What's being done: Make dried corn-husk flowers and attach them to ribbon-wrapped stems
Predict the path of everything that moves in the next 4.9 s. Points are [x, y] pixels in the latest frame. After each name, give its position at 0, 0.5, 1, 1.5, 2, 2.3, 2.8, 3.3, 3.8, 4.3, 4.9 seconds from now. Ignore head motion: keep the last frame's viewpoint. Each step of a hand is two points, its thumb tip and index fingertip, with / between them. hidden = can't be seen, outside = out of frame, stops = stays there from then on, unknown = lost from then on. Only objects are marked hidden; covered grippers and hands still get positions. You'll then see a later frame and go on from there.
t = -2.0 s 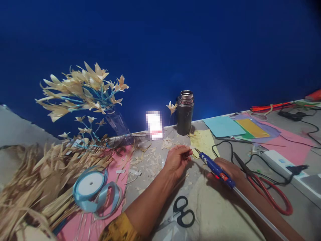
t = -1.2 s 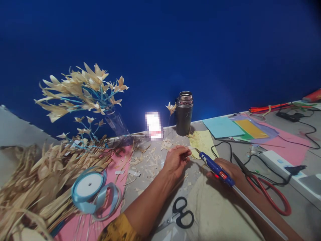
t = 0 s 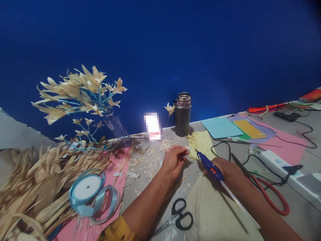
blue hot glue gun: [210, 167] [205, 174] stops
small partly made corn-husk flower: [188, 153] [195, 156] [198, 157] [199, 155] stops
left hand: [187, 149]/[183, 149] [196, 154]/[191, 154] [197, 157]/[196, 158] [202, 157]/[197, 156] [200, 155]/[196, 152] [199, 155]/[196, 153] [201, 155]/[196, 152] [200, 156]/[196, 154] [200, 154]/[195, 154] [200, 154]/[194, 153] [199, 154]/[192, 152]
right hand: [207, 169]/[209, 171] [214, 157]/[211, 160] [201, 156]/[203, 160] [202, 147]/[204, 151] [201, 149]/[203, 151] [201, 150]/[202, 152] [200, 151]/[201, 154] [200, 152]/[201, 153] [199, 152]/[201, 154] [199, 152]/[200, 154] [198, 153]/[197, 153]

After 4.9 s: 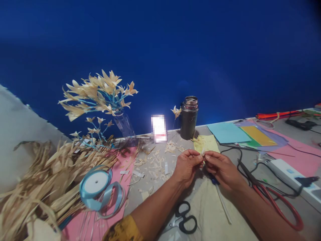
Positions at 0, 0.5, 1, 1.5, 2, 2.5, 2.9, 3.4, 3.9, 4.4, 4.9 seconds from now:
small partly made corn-husk flower: [203, 157] [203, 157] [204, 157] [202, 159] [203, 160] [200, 158] [203, 158] [190, 148] [151, 171] [151, 175] [147, 174]
left hand: [205, 157]/[198, 155] [205, 157]/[199, 155] [205, 157]/[200, 156] [205, 157]/[201, 159] [205, 157]/[202, 158] [200, 152]/[198, 155] [202, 158]/[202, 158] [194, 153]/[189, 154] [152, 178]/[150, 178] [151, 182]/[150, 183] [147, 179]/[147, 181]
right hand: [204, 156]/[203, 156] [204, 156]/[204, 156] [205, 156]/[204, 155] [208, 153]/[207, 154] [210, 154]/[209, 154] [212, 153]/[211, 155] [209, 155]/[207, 157] [206, 155]/[205, 157] [197, 162]/[199, 167] [173, 148]/[174, 148] [174, 146]/[174, 148]

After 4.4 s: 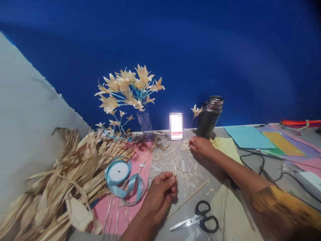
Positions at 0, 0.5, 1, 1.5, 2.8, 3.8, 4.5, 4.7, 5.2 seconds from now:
blue hot glue gun: [251, 184] [251, 184] [251, 184] [251, 184] [251, 184] [240, 173] [246, 172] stops
small partly made corn-husk flower: [175, 171] [171, 169] [179, 163] [188, 165] [204, 170] [216, 150] [216, 146] stops
corn-husk petal: [187, 145] [185, 145] [187, 166] [202, 166] [214, 179] [222, 152] [224, 149] stops
left hand: [178, 178]/[173, 178] [172, 175]/[169, 176] [181, 167]/[177, 170] [193, 172]/[186, 171] [206, 174]/[202, 174] [219, 154]/[217, 154] [219, 148]/[217, 148] [221, 147]/[217, 148] [222, 147]/[217, 149]
right hand: [190, 147]/[190, 146] [190, 145]/[190, 146] [198, 162]/[191, 163] [207, 168]/[201, 167] [214, 178]/[212, 176] [245, 181]/[240, 172] [240, 177]/[240, 178] stops

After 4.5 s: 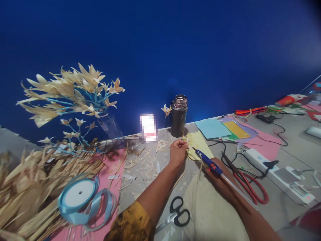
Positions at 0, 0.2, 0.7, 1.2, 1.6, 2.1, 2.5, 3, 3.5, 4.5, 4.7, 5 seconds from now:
small partly made corn-husk flower: [186, 143] [186, 143] [187, 143] [186, 142] [185, 142] [186, 142] [192, 145] [199, 149] stops
corn-husk petal: [189, 145] [190, 146] [190, 146] [189, 146] [188, 145] [188, 145] [194, 148] [201, 149] [204, 144] [202, 147] stops
left hand: [189, 145]/[187, 145] [190, 144]/[187, 145] [190, 143]/[187, 145] [190, 143]/[187, 145] [189, 143]/[186, 145] [190, 142]/[186, 144] [193, 145]/[191, 145] [199, 150]/[200, 152] [200, 149]/[195, 149] [201, 152]/[197, 149] stops
right hand: [205, 167]/[206, 168] [205, 168]/[206, 169] [205, 169]/[206, 169] [206, 168]/[206, 168] [205, 168]/[206, 168] [206, 166]/[207, 167] [215, 168]/[208, 161] [202, 151]/[202, 151] [204, 146]/[203, 144] [202, 148]/[204, 148] stops

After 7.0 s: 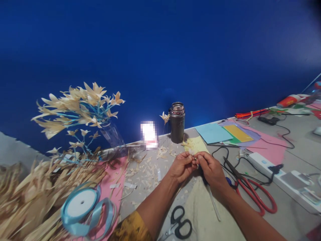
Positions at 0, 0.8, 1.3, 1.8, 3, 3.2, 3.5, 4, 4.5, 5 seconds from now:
small partly made corn-husk flower: [194, 157] [186, 157] [187, 164] [189, 167] [172, 177] [152, 184] [145, 181] [150, 177] stops
left hand: [195, 157]/[193, 157] [189, 162]/[184, 163] [189, 170]/[185, 168] [191, 173]/[187, 171] [174, 185]/[169, 181] [155, 194]/[150, 192] [146, 189]/[142, 190] [154, 185]/[150, 186] [153, 181]/[150, 186] [151, 183]/[148, 186]
right hand: [198, 156]/[194, 160] [193, 162]/[192, 163] [188, 168]/[189, 169] [189, 169]/[190, 170] [189, 168]/[188, 176] [188, 171]/[190, 181] [186, 170]/[192, 183] [186, 174]/[194, 189] [174, 159]/[173, 161] [164, 153]/[165, 148]

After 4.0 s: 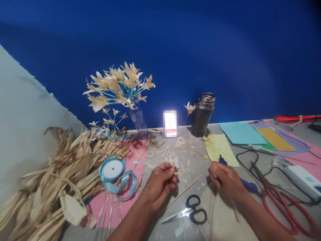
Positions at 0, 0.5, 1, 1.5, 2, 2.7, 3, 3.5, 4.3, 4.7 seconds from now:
blue hot glue gun: [236, 176] [236, 176] [236, 176] [236, 176] [236, 176] [228, 173] [229, 172] [226, 170] [259, 164] [240, 170]
small partly made corn-husk flower: [173, 161] [170, 160] [170, 160] [169, 157] [189, 162] [190, 152] [189, 152] [211, 153] [212, 148] [212, 145]
corn-husk petal: [180, 143] [180, 143] [179, 141] [187, 148] [198, 174] [196, 156] [195, 154] [216, 155] [218, 151] [220, 148]
left hand: [177, 169]/[171, 169] [174, 166]/[171, 169] [173, 167]/[169, 169] [174, 162]/[169, 165] [196, 168]/[188, 167] [194, 152]/[187, 153] [192, 153]/[186, 154] [215, 154]/[210, 153] [215, 154]/[213, 152] [219, 145]/[210, 146]
right hand: [209, 167]/[214, 183] [194, 150]/[192, 152] [182, 143]/[183, 138] [192, 146]/[188, 147] [203, 169]/[197, 169] [243, 184]/[231, 170] [240, 180]/[232, 171] [236, 178]/[227, 168] [249, 171]/[246, 165] [237, 175]/[234, 171]

